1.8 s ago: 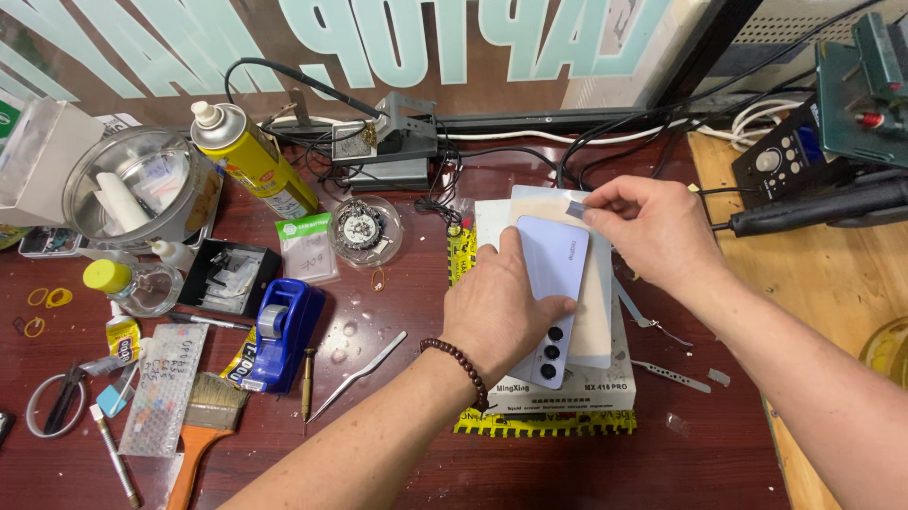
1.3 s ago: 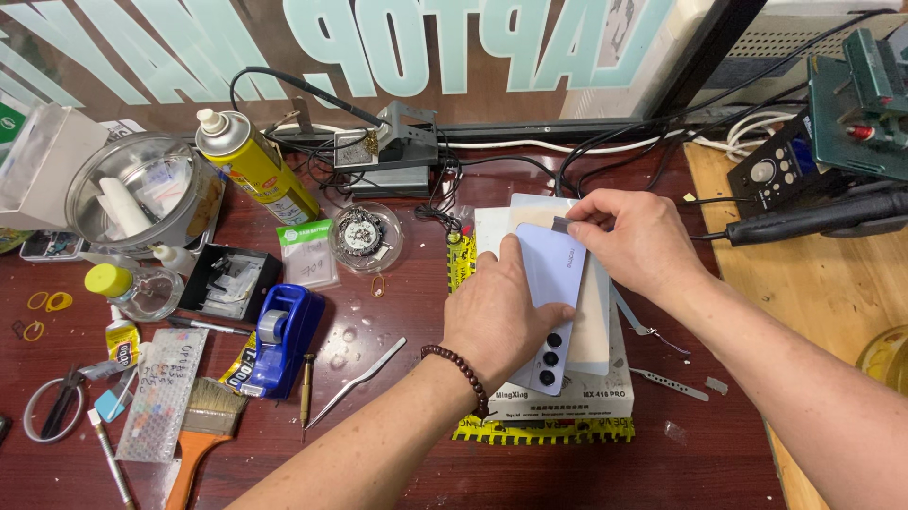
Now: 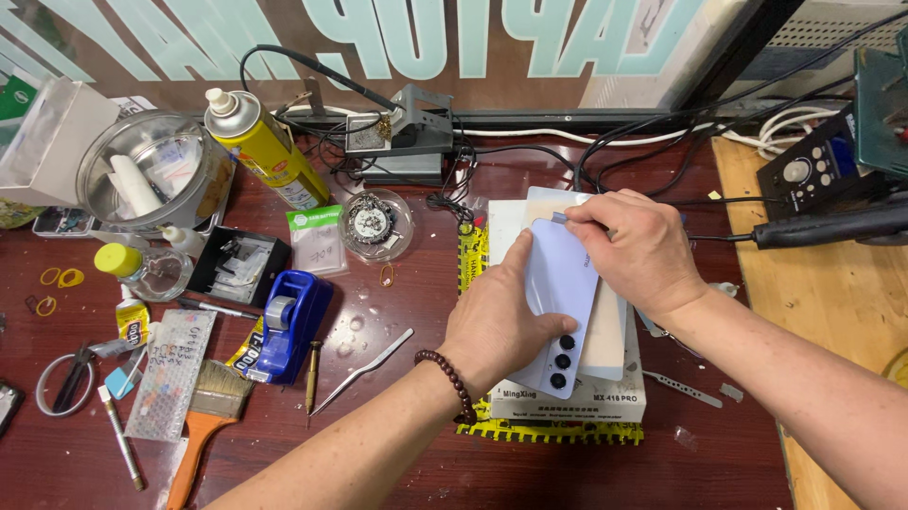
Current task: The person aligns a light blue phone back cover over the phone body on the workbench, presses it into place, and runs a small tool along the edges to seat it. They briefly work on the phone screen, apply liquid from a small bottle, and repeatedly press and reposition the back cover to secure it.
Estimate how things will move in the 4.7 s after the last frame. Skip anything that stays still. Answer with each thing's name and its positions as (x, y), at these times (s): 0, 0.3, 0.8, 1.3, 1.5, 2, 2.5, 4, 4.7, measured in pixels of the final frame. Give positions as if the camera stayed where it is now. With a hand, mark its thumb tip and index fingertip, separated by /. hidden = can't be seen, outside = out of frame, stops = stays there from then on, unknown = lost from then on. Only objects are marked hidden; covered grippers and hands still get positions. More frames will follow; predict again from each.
left hand: (568, 333)/(515, 231) (571, 333)/(514, 226) (570, 303)/(519, 228) (567, 300)/(528, 212) (569, 301)/(528, 213) (570, 302)/(530, 211) (572, 302)/(533, 211) (568, 289)/(530, 200) (567, 294)/(523, 212)
right hand: (571, 223)/(571, 215) (565, 224)/(565, 215) (564, 220)/(567, 210) (578, 220)/(582, 217) (583, 225)/(586, 222) (575, 223)/(580, 213) (579, 221)/(583, 209) (589, 213)/(580, 194) (582, 214)/(580, 203)

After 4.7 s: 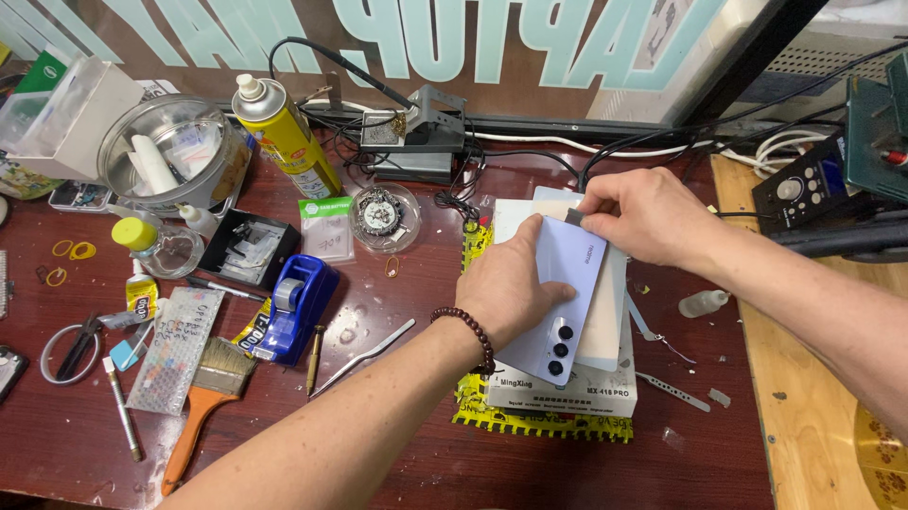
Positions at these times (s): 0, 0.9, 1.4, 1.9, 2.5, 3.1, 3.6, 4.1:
small gray metal pry tool: (575, 217) (562, 220) (554, 215) (557, 214) (556, 213) (565, 220) (571, 207) (616, 211)
left hand: (569, 297)/(530, 217) (571, 304)/(529, 225) (570, 301)/(529, 223) (571, 302)/(530, 225) (572, 304)/(531, 228) (571, 303)/(526, 224) (571, 295)/(514, 260) (537, 333)/(512, 322)
right hand: (586, 222)/(585, 212) (577, 227)/(581, 225) (566, 222)/(567, 217) (567, 222)/(568, 213) (569, 221)/(571, 210) (577, 228)/(581, 220) (584, 212)/(585, 203) (620, 221)/(622, 218)

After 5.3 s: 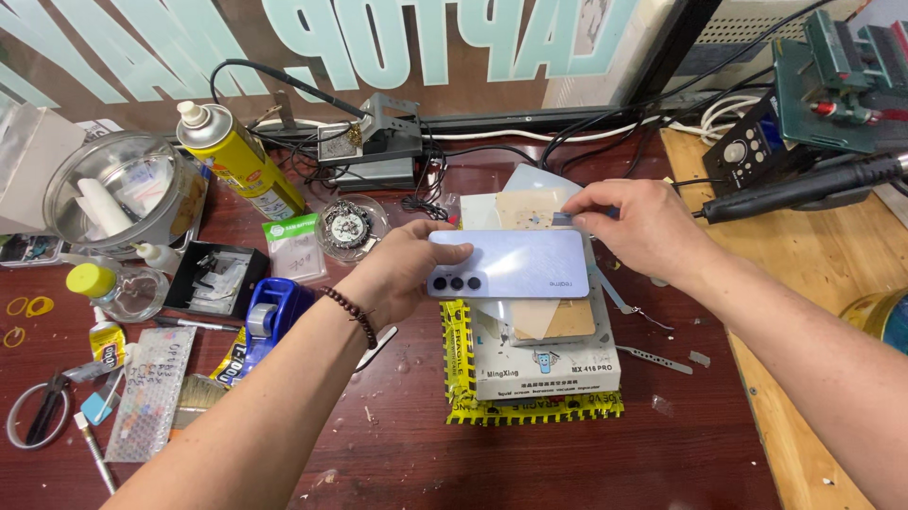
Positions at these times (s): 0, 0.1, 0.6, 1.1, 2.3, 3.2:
small gray metal pry tool: (562, 218) (557, 222) (550, 226) (536, 228) (532, 225) (560, 225)
right hand: (577, 221)/(569, 207) (575, 224)/(566, 210) (567, 227)/(557, 214) (557, 233)/(548, 224) (549, 230)/(541, 218) (574, 229)/(568, 218)

